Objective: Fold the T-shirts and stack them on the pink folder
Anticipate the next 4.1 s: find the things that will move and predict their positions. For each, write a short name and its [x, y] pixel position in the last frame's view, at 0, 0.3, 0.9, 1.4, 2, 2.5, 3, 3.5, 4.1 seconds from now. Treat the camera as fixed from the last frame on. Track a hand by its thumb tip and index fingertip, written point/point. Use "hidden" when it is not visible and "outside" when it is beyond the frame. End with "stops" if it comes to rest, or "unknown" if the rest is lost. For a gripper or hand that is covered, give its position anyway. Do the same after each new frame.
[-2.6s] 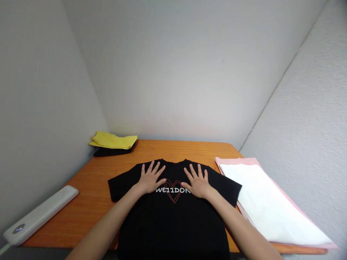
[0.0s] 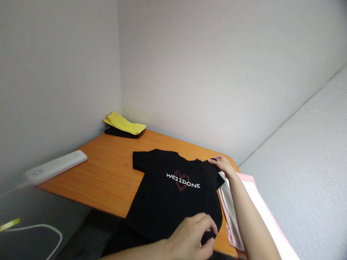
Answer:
black T-shirt with heart logo: [176, 194] [168, 189] [160, 196] [158, 199] [161, 195] [167, 188] [166, 184] [166, 185] [173, 179]
left hand: [210, 244]/[214, 236] [179, 223]/[177, 220] [132, 215]/[131, 216] [131, 215]/[128, 226] [148, 181]/[149, 184] [165, 180]/[161, 164] [146, 156]/[141, 154] [153, 149]/[153, 153] [173, 164]/[171, 166]
right hand: [208, 160]/[212, 160] [190, 147]/[192, 144] [165, 150]/[169, 151] [151, 148]/[153, 152] [172, 158]/[175, 152] unknown

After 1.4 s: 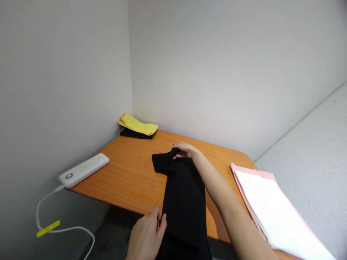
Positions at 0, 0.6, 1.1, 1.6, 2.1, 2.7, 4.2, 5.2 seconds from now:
black T-shirt with heart logo: [184, 199] [186, 194] [188, 187] [187, 183] [188, 185] [195, 178] [193, 191] [195, 196]
left hand: [162, 215]/[160, 225] [176, 182]/[175, 184] [186, 179]/[179, 164] [164, 155]/[159, 154] [171, 149]/[171, 153] [191, 163]/[189, 165] [178, 175]/[181, 165] [166, 227]/[188, 205]
right hand: [170, 148]/[171, 152] [190, 157]/[192, 151] unknown

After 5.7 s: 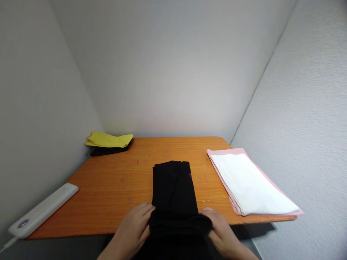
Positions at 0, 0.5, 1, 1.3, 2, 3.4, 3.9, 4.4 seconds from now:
black T-shirt with heart logo: [175, 198] [174, 189] [184, 190] [233, 186] [254, 185] hidden hidden [252, 180]
yellow T-shirt: [109, 140] [109, 140] [109, 140] [109, 140] [109, 140] [109, 141] [106, 126] [170, 185]
left hand: [152, 219]/[162, 213] [161, 183]/[152, 186] [174, 177]/[168, 183] [217, 168]/[197, 152] [240, 171]/[230, 165] [131, 141]/[128, 139] [108, 117]/[110, 118] [149, 193]/[150, 194]
right hand: [201, 219]/[194, 223] [186, 180]/[192, 184] [199, 186]/[198, 182] [249, 172]/[251, 169] [261, 176]/[259, 170] unknown

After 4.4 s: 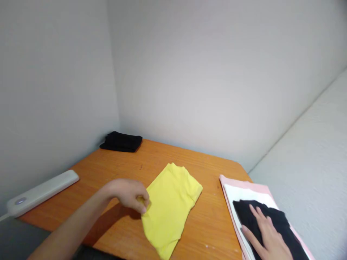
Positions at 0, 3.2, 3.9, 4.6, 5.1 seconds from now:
yellow T-shirt: [170, 206] [174, 243] [168, 200] [171, 183] [170, 201]
left hand: [146, 215]/[146, 216] [121, 147]/[117, 137] [153, 166]/[151, 157] [154, 157]/[155, 150] [137, 181]/[138, 177]
right hand: [248, 231]/[254, 208] [250, 188]/[257, 175] [190, 175]/[194, 167] [190, 164]/[192, 157] [196, 196]/[197, 196]

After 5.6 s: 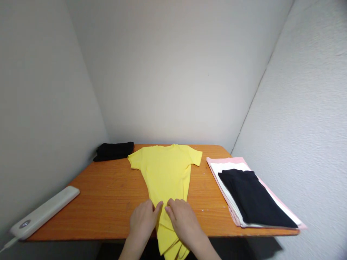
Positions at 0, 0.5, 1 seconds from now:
yellow T-shirt: [168, 188] [170, 191] [171, 197]
left hand: [159, 202]/[153, 213] [150, 201]/[147, 210] [127, 217]/[122, 218]
right hand: [168, 205]/[169, 210] [196, 196]/[200, 209] [221, 226]/[222, 226]

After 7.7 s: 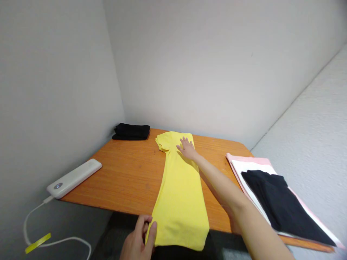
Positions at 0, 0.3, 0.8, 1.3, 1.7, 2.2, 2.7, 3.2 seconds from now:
yellow T-shirt: [180, 188] [181, 186] [181, 185] [180, 184] [185, 183] [178, 168] [178, 164] [177, 164]
left hand: [154, 224]/[154, 227] [161, 188]/[159, 194] [168, 175]/[164, 176] [179, 180]/[175, 167] [184, 183]/[178, 169] [157, 141]/[157, 141] [158, 138]/[157, 140] [159, 136]/[158, 134]
right hand: [178, 146]/[181, 140] [194, 170]/[195, 161] [205, 200]/[206, 196] [182, 222]/[186, 191] [172, 150]/[177, 138] [166, 150]/[171, 139] [168, 148]/[172, 139] [166, 151]/[171, 141]

